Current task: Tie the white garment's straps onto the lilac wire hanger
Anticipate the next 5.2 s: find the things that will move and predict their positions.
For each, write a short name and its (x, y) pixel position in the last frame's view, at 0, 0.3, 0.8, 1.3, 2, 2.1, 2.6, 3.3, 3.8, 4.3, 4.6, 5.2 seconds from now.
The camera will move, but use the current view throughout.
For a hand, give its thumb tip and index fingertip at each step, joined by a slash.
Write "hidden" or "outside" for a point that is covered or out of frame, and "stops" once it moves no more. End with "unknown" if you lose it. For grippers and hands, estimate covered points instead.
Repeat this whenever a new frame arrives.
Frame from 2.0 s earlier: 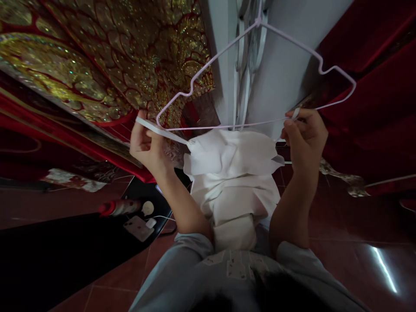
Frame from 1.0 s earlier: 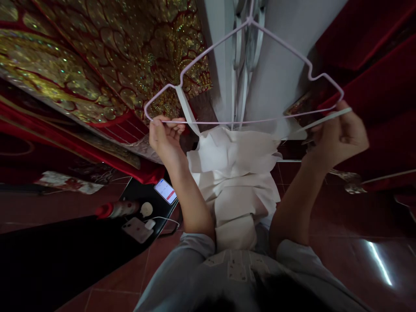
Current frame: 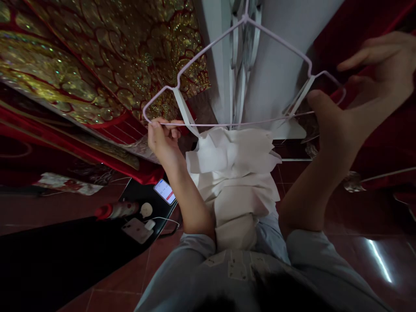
lilac wire hanger: (244, 80) (242, 80) (243, 80) (242, 80) (243, 80) (245, 79) (242, 81) (254, 78) (250, 79) (246, 80) (240, 79) (245, 78)
left hand: (153, 115)/(166, 126) (153, 115)/(167, 127) (170, 109)/(179, 115) (186, 88)/(202, 108) (151, 109)/(181, 127) (150, 108)/(183, 129) (145, 107)/(179, 127) (151, 124)/(157, 127) (164, 105)/(154, 94) (142, 108)/(157, 108) (154, 114)/(168, 124) (153, 115)/(166, 129)
right hand: (308, 91)/(327, 74) (247, 142)/(252, 124) (243, 146)/(251, 126) (243, 146)/(252, 125) (254, 140)/(262, 121) (282, 127)/(293, 112) (368, 82)/(357, 59) (286, 110)/(284, 122) (272, 119)/(276, 123) (272, 125)/(267, 125) (299, 127)/(301, 115) (312, 88)/(321, 74)

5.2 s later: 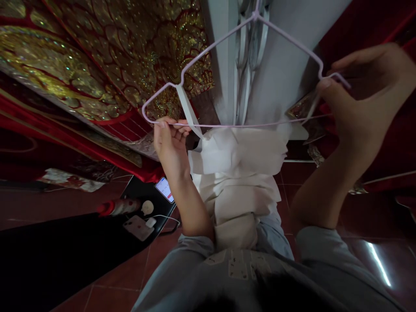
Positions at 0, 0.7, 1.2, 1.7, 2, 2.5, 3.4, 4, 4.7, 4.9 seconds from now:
left hand: (158, 113)/(170, 127) (186, 122)/(194, 130) (190, 107)/(206, 114) (157, 115)/(174, 121) (156, 110)/(175, 127) (156, 108)/(180, 127) unknown
right hand: (316, 88)/(325, 75) (249, 141)/(250, 124) (251, 140)/(251, 124) (252, 140)/(251, 123) (297, 113)/(301, 105) (363, 96)/(362, 78) (270, 129)/(277, 112) (265, 132)/(269, 114) (316, 95)/(327, 85) (290, 92)/(321, 71)

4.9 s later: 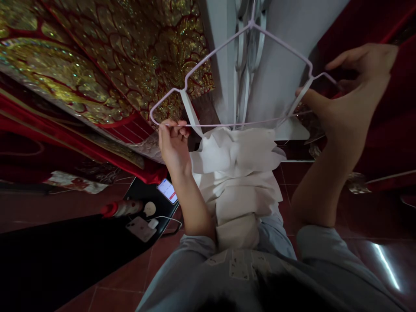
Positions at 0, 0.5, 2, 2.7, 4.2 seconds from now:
left hand: (156, 118)/(173, 129) (153, 125)/(165, 124) (161, 118)/(182, 128) (164, 118)/(186, 131) (187, 109)/(174, 93)
right hand: (289, 93)/(319, 72) (242, 146)/(251, 124) (283, 117)/(294, 101) (300, 120)/(306, 112) (281, 123)/(283, 120)

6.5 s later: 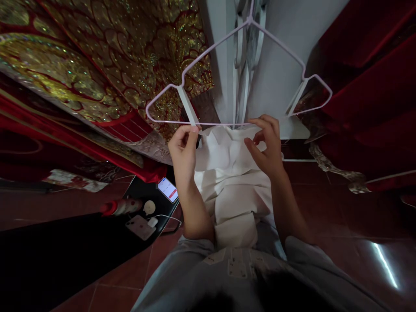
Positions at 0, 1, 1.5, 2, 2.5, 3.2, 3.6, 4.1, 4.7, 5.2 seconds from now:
lilac wire hanger: (244, 80) (245, 80) (245, 80) (241, 78) (247, 77) (258, 78) stops
right hand: (245, 139)/(245, 124) (250, 140)/(250, 122) (251, 141)/(249, 122) (294, 109)/(297, 108) (347, 110)/(341, 102) (271, 119)/(268, 125) (256, 137)/(262, 126) (261, 129)/(262, 123) stops

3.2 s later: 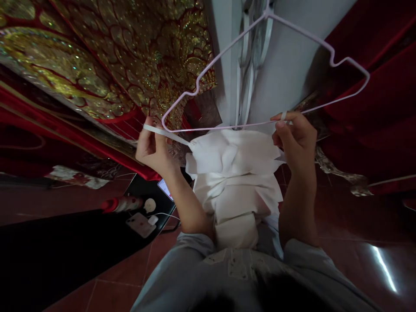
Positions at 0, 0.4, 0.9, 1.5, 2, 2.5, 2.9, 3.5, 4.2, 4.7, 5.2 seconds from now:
lilac wire hanger: (264, 78) (262, 80) (263, 77) (263, 78) (264, 79) (265, 79) (250, 79) (249, 79) (252, 80) (257, 81) (249, 80)
left hand: (152, 123)/(152, 122) (194, 87)/(173, 88) (199, 116)/(187, 124) (202, 115)/(187, 123) (205, 122)/(199, 124) (192, 119)/(196, 128) (169, 109)/(181, 125) (162, 104)/(181, 125) (148, 107)/(175, 124) (128, 107)/(143, 99) (164, 112)/(188, 125)
right hand: (275, 120)/(272, 125) (259, 138)/(266, 127) (265, 129)/(266, 123) (267, 129)/(265, 121) (264, 131)/(265, 122) (268, 129)/(265, 122) (342, 109)/(347, 98) unknown

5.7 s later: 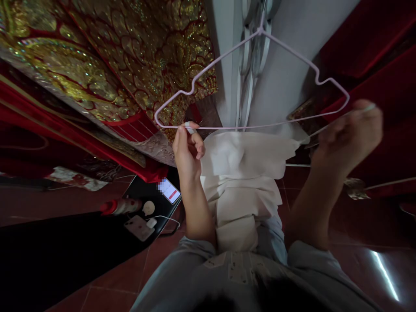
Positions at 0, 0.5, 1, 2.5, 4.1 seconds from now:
lilac wire hanger: (255, 87) (265, 87) (263, 86) (255, 86) (248, 84)
left hand: (178, 116)/(196, 128) (164, 131)/(163, 125) (180, 87)/(178, 96) (167, 115)/(178, 128) (177, 116)/(190, 126)
right hand: (345, 113)/(345, 105) (282, 120)/(282, 126) (274, 125)/(277, 126) (308, 102)/(326, 84) (279, 126)/(292, 108)

